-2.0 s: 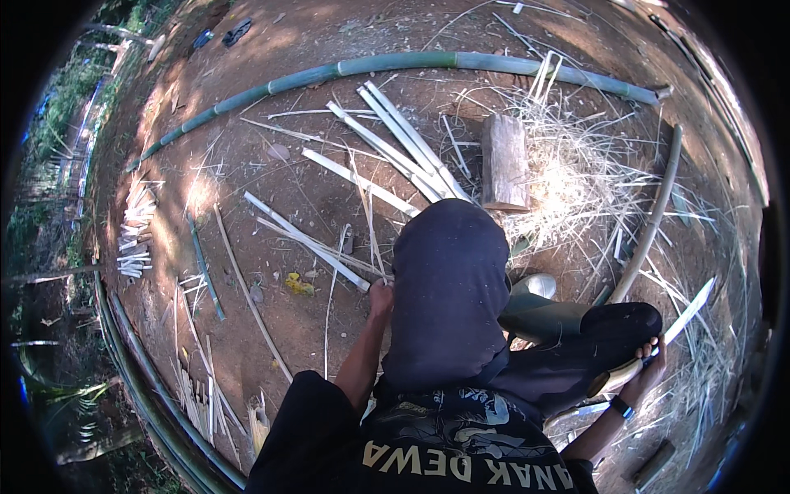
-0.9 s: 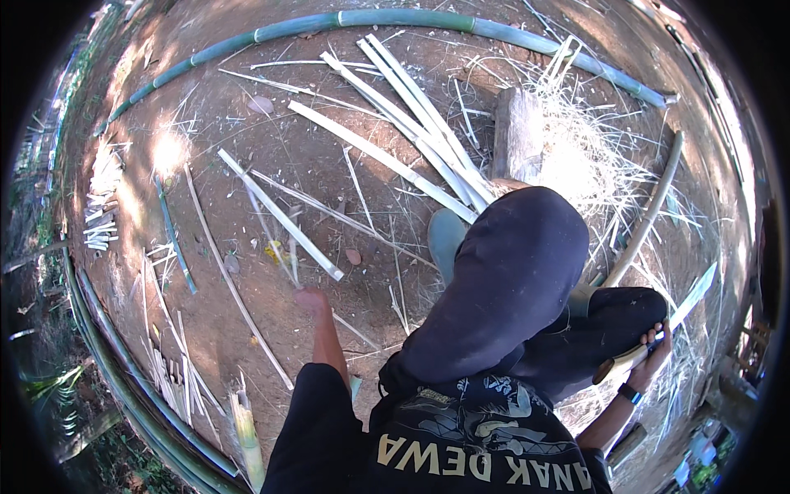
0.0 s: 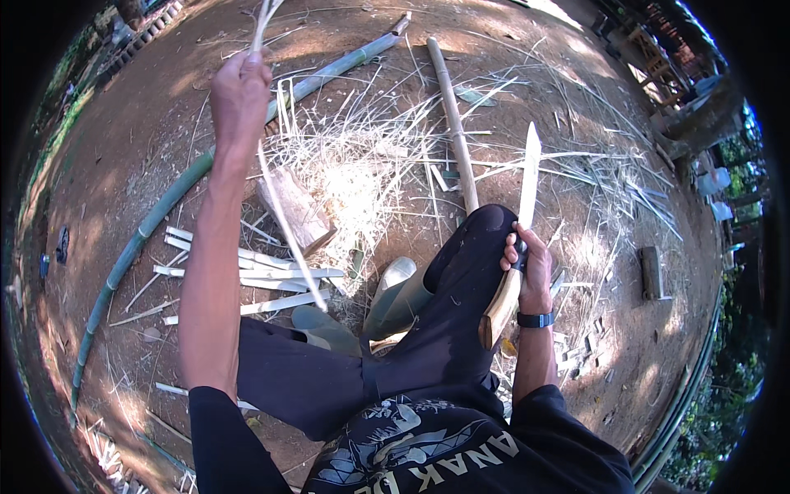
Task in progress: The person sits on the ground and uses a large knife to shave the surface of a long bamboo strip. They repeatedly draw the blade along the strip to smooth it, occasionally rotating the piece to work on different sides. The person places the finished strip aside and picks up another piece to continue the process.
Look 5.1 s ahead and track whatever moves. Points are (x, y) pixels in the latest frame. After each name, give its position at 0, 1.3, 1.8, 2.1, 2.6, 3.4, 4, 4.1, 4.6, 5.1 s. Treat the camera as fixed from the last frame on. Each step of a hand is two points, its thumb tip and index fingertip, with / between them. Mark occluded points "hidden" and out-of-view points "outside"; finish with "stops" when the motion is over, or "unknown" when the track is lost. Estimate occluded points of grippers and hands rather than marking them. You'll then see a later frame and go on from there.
large knife with wooden handle: (525, 222) (527, 203) (511, 195) (517, 201) (511, 205) (516, 208) (482, 193) (441, 182) (199, 193) (165, 262)
wide tapered bamboo strip: (247, 264) (260, 274) (256, 254) (242, 232) (255, 312) (168, 275) (146, 242) (151, 242) (147, 260) (159, 291)
bunch of thin bamboo slivers: (262, 148) (434, 148) (434, 148) (434, 148) hidden hidden hidden hidden hidden hidden
left hand: (257, 58)/(267, 56) (305, 275)/(297, 284) (271, 250)/(276, 250) (216, 256)/(221, 252) (219, 385)/(221, 347) (92, 377)/(94, 355) unknown
right hand: (527, 225)/(516, 225) (532, 218)/(520, 220) (517, 206)/(505, 208) (518, 212)/(510, 211) (513, 213)/(502, 210) (518, 214)/(507, 212) (483, 216)/(476, 209) (443, 221)/(436, 216) (289, 283)/(289, 276) (260, 311)/(263, 302)

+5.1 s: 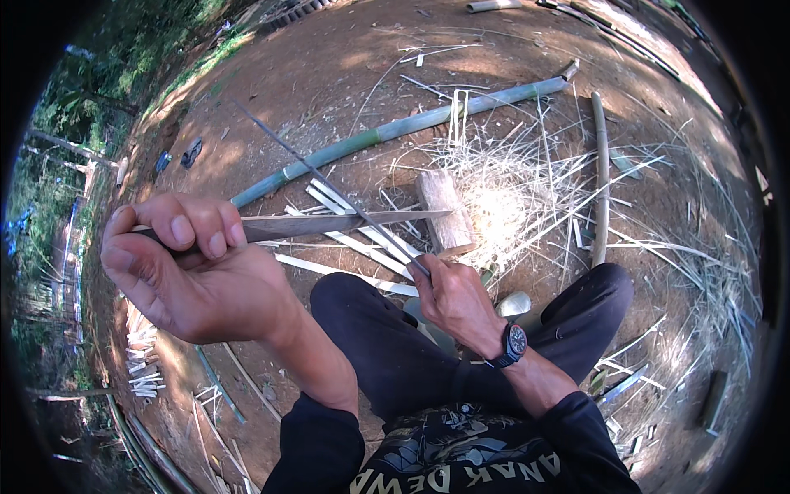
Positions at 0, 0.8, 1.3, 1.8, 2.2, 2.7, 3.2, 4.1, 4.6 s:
large knife with wooden handle: (343, 200) (349, 203) (365, 200) (360, 210) (378, 203) (404, 204) (412, 206) (458, 223) (507, 198)
wide tapered bamboo strip: (302, 226) (306, 227) (306, 222) (302, 227) (302, 218) (300, 208) (306, 201) (307, 184) (301, 196)
left hand: (110, 252)/(134, 204) (105, 253)/(126, 215) (104, 246)/(124, 211) (101, 253)/(130, 233) (103, 237)/(125, 221) (106, 211)/(120, 194) (107, 184)/(119, 181) (115, 141)/(128, 139) (107, 188)/(126, 176)
right hand: (413, 277)/(418, 271) (418, 271)/(425, 271) (421, 266)/(429, 266) (423, 264)/(432, 268) (434, 257)/(442, 262) (449, 252)/(454, 255) (460, 250)/(463, 254) (481, 258)/(487, 265) (503, 212)/(500, 224)

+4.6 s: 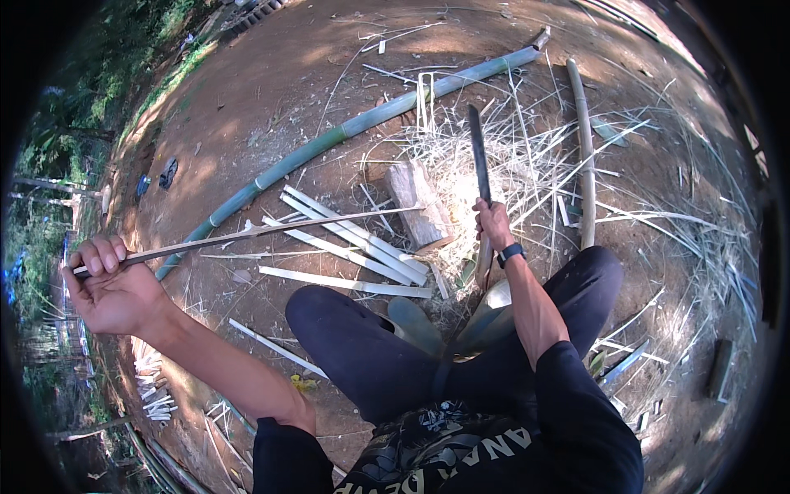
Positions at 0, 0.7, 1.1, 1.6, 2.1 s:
large knife with wooden handle: (483, 185) (289, 244) (305, 237) (307, 240) (335, 230)
wide tapered bamboo strip: (247, 233) (243, 274) (241, 288) (248, 282) (253, 278)
left hand: (71, 269)/(82, 257) (67, 327)/(86, 326) (75, 348)/(96, 349) (72, 343)/(93, 343) (71, 336)/(92, 338)
right hand: (480, 201)/(478, 213) (381, 298)/(388, 291) (384, 296)/(394, 293) (389, 301)/(393, 294) (406, 287)/(412, 284)

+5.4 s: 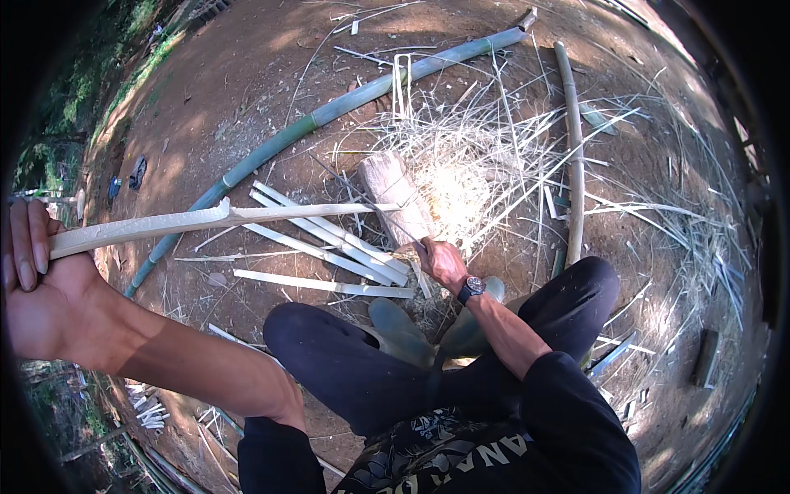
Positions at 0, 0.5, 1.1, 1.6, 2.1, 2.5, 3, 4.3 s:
large knife with wooden handle: (374, 207) (414, 210) (244, 265) (287, 257) (266, 273) (310, 251) (338, 231) (365, 210)
wide tapered bamboo strip: hidden (213, 242) (211, 379) (226, 399) (224, 388) (231, 377) (226, 354) (237, 289)
right hand: (419, 246)/(428, 250) (437, 247)/(448, 254) (358, 308)/(366, 301) (375, 312)/(385, 307) (376, 318)/(385, 310) (392, 293)/(400, 290) (405, 276)/(412, 275) (418, 247)/(426, 249)

